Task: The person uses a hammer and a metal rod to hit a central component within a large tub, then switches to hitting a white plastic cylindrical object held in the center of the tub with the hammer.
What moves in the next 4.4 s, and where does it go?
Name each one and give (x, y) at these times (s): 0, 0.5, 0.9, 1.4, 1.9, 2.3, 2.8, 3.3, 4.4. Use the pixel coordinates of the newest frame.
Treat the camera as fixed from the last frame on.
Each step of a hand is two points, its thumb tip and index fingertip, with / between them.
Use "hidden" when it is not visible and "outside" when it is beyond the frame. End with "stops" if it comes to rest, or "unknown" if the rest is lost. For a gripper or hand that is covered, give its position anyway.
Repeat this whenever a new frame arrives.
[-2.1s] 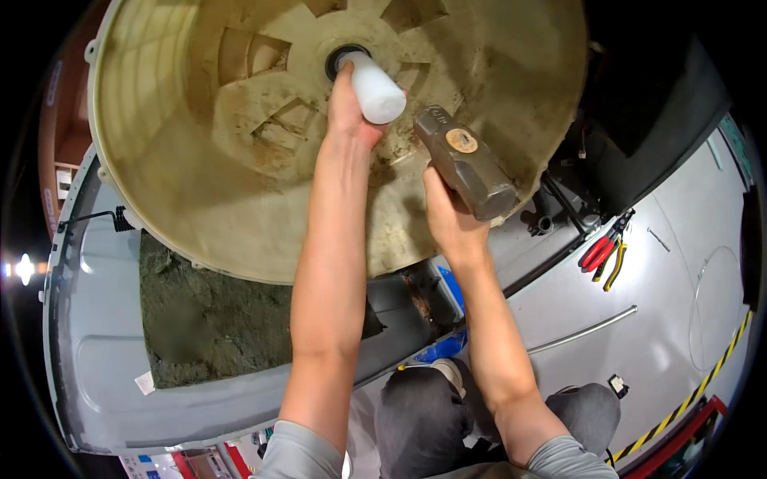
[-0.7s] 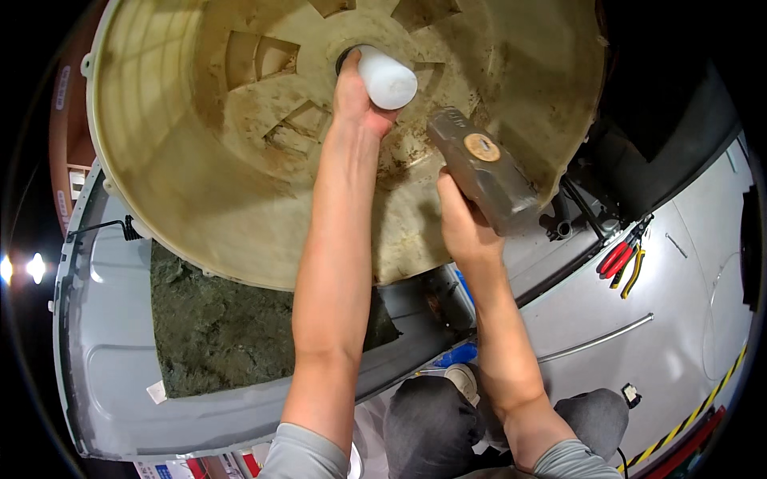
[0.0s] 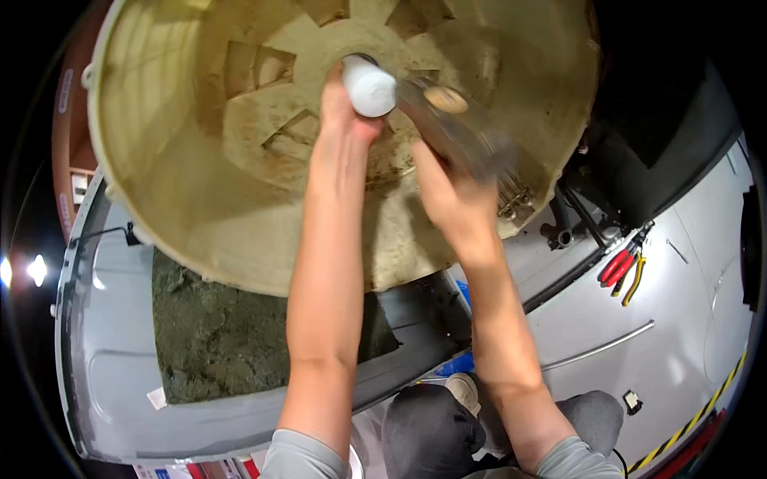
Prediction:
white plastic cylinder: (368, 86) (361, 81) (361, 95) (361, 87) (586, 208) (607, 315) (581, 323) stops
sledge hammer with wooden handle: (455, 129) (470, 174) (509, 193) (475, 174) (659, 272) (618, 347) (601, 343) stops
black rubber seal ring: hidden hidden (460, 185) (460, 185) (460, 185) (460, 185) (466, 181) (433, 146) (356, 73)
left hand: (336, 65)/(368, 62) (324, 66)/(360, 63) (327, 80)/(360, 73) (325, 73)/(359, 67) (600, 190)/(584, 179) (617, 312)/(596, 300) (473, 198)/(459, 182) (424, 128)/(409, 125) (375, 81)/(342, 59)
right hand: (423, 148)/(428, 153) (432, 190)/(435, 186) (460, 201)/(459, 206) (440, 176)/(445, 170) (641, 240)/(637, 236) (611, 332)/(611, 318) (594, 330)/(590, 332) stops

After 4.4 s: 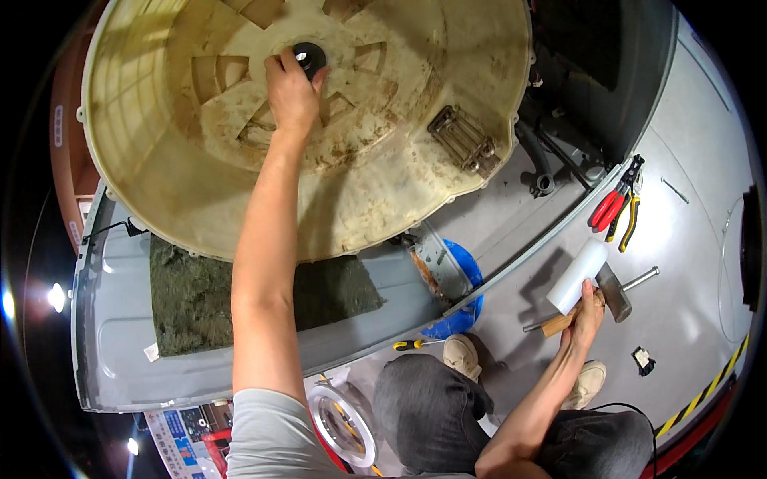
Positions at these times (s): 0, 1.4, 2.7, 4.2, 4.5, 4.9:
white plastic cylinder: (578, 275) (572, 273) (459, 136) (330, 76) (342, 84) (341, 69)
sledge hammer with wooden handle: (603, 298) (602, 292) (517, 136) (370, 114) (403, 158) (442, 148)
left hand: (328, 63)/(295, 51) (320, 74)/(282, 41) (438, 103)/(464, 110) (301, 63)/(325, 59) (308, 64)/(334, 63) (306, 49)/(329, 48)
right hand: (592, 282)/(587, 282) (582, 281)/(585, 281) (479, 140)/(490, 135) (357, 138)/(365, 132) (373, 164)/(378, 173) (401, 162)/(403, 153)

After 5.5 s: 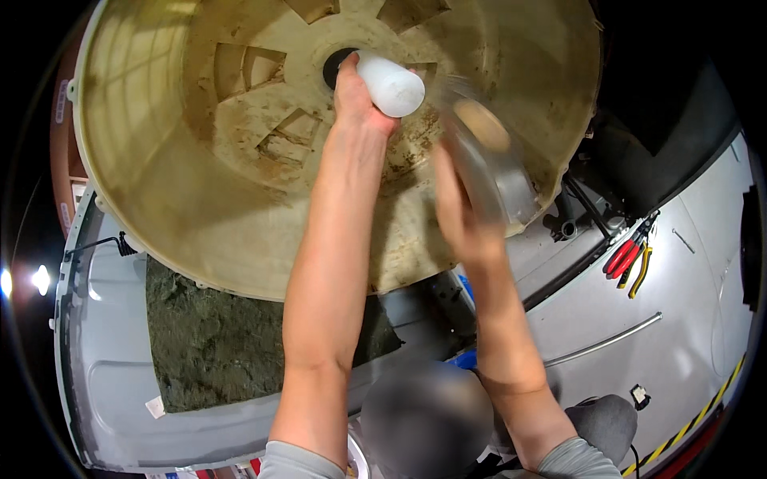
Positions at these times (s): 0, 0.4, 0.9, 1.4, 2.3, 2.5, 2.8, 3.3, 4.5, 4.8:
white plastic cylinder: (389, 84) (386, 85) (363, 85) (363, 83) (434, 121) (427, 112) (403, 78) (390, 68) (360, 83) (358, 79)
sledge hammer with wooden handle: (485, 156) (476, 175) (527, 203) (467, 179) (558, 215) (551, 215) (525, 204) (442, 102) (508, 197) (402, 123)
left hand: (345, 54)/(372, 57) (346, 56)/(375, 60) (323, 59)/(357, 58) (324, 59)/(356, 57) (403, 87)/(421, 91) (391, 79)/(410, 84) (365, 51)/(387, 55) (349, 48)/(376, 49) (323, 59)/(353, 52) (331, 60)/(361, 57)
right hand: (430, 164)/(435, 154) (437, 190)/(439, 176) (454, 193)/(455, 179) (405, 178)/(414, 157) (517, 204)/(516, 222) (508, 209)/(508, 223) (486, 212)/(489, 221) (421, 144)/(423, 137) (442, 198)/(445, 179) (382, 150)/(405, 137)

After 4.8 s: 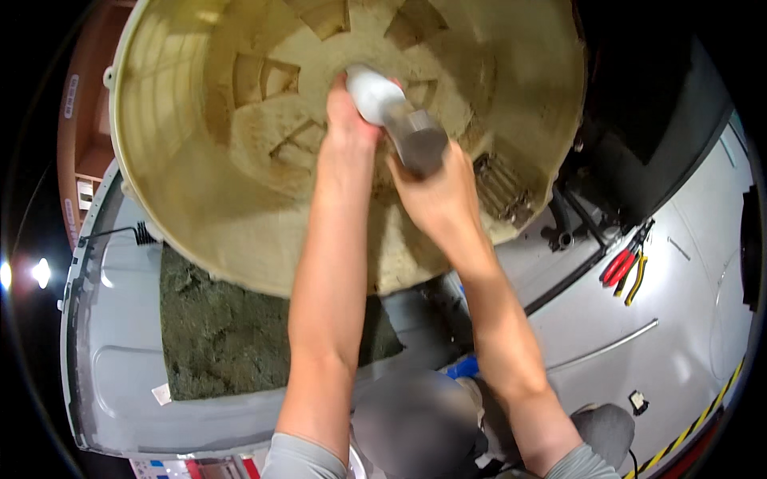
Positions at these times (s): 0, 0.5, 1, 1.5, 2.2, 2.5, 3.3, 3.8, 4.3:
white plastic cylinder: (373, 93) (391, 120) (370, 111) (371, 105) (495, 158) (496, 141) (598, 260) (578, 320) (539, 262)
sledge hammer with wooden handle: (413, 135) (482, 199) (533, 242) (410, 155) (613, 273) (656, 302) (719, 255) (675, 255) (631, 238)
left hand: (348, 74)/(375, 72) (355, 96)/(384, 90) (341, 90)/(372, 81) (336, 89)/(368, 84) (452, 133)/(476, 131) (446, 115)/(475, 109) (347, 126)/(489, 27) unknown
right hand: (396, 159)/(416, 148) (448, 216)/(451, 209) (454, 212)/(453, 204) (396, 181)/(399, 164) (583, 258)/(584, 268) (623, 272)/(627, 284) (642, 269)/(631, 188) (564, 329)/(587, 236) (532, 302)/(551, 239)

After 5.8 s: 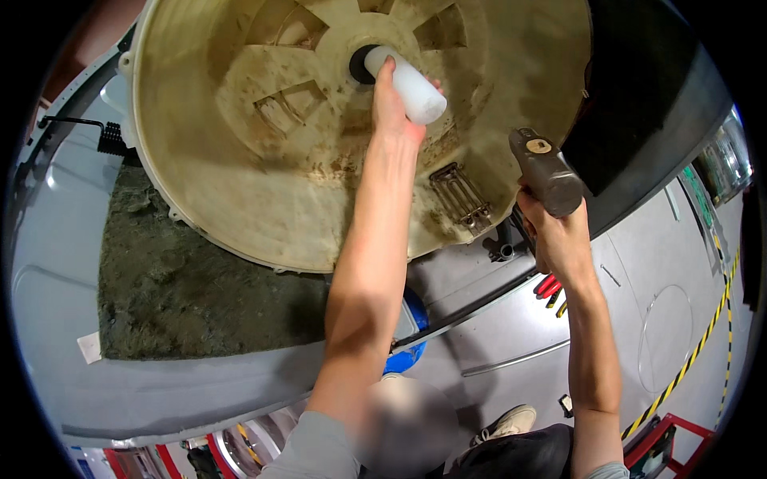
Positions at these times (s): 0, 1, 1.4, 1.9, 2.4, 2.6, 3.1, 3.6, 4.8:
white plastic cylinder: (409, 86) (403, 73) (401, 76) (410, 75) (391, 86) (391, 84) (398, 81) (404, 78) (406, 83)
sledge hammer with wooden handle: (545, 174) (461, 115) (534, 192) (455, 119) (523, 171) (532, 170) (537, 176) (450, 112) (522, 173)
left hand: (384, 64)/(407, 69) (378, 48)/(396, 50) (370, 49)/(390, 54) (372, 48)/(393, 52) (362, 63)/(387, 65) (361, 60)/(383, 62) (365, 57)/(385, 58) (366, 53)/(388, 54) (372, 57)/(391, 60)
right hand: (524, 200)/(524, 191) (459, 142)/(461, 139) (464, 179)/(470, 161) (435, 136)/(435, 128) (481, 182)/(485, 181) (489, 180)/(491, 187) (481, 181)/(486, 168) (436, 138)/(441, 132) (475, 179)/(479, 170)

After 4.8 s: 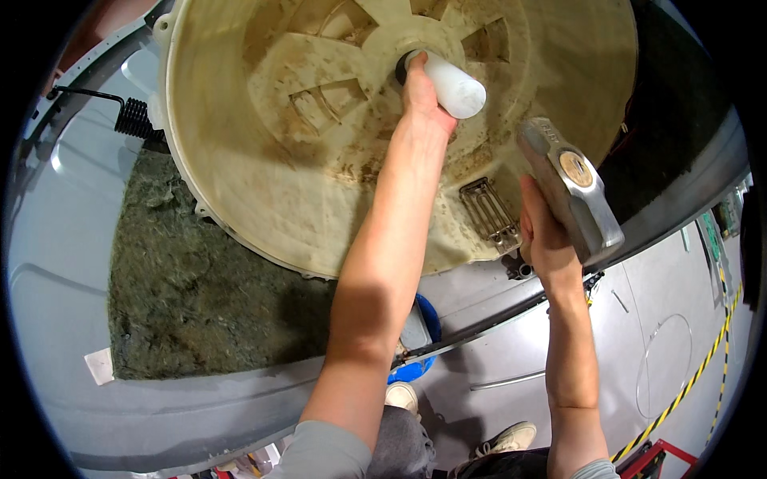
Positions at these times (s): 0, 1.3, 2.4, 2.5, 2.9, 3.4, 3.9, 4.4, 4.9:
white plastic cylinder: (452, 85) (493, 179) (538, 194) (552, 201) (594, 190) (595, 187) (598, 186) (557, 180) (469, 132)
sledge hammer with wooden handle: (569, 192) (609, 212) (579, 211) (584, 217) (633, 219) (633, 216) (636, 216) (598, 199) (598, 201)
left hand: (421, 54)/(438, 59) (482, 144)/(489, 151) (547, 164)/(544, 170) (563, 169)/(559, 177) (492, 108)/(470, 64) (432, 108)/(431, 70) (414, 123)/(412, 85) (521, 155)/(530, 165) (453, 110)/(475, 114)
right hand: (522, 192)/(526, 183) (581, 219)/(582, 225) (562, 231)/(568, 212) (560, 234)/(561, 215) (604, 215)/(598, 204) (607, 214)/(599, 202) (609, 215)/(599, 198) (572, 195)/(561, 182) (561, 214)/(566, 203)

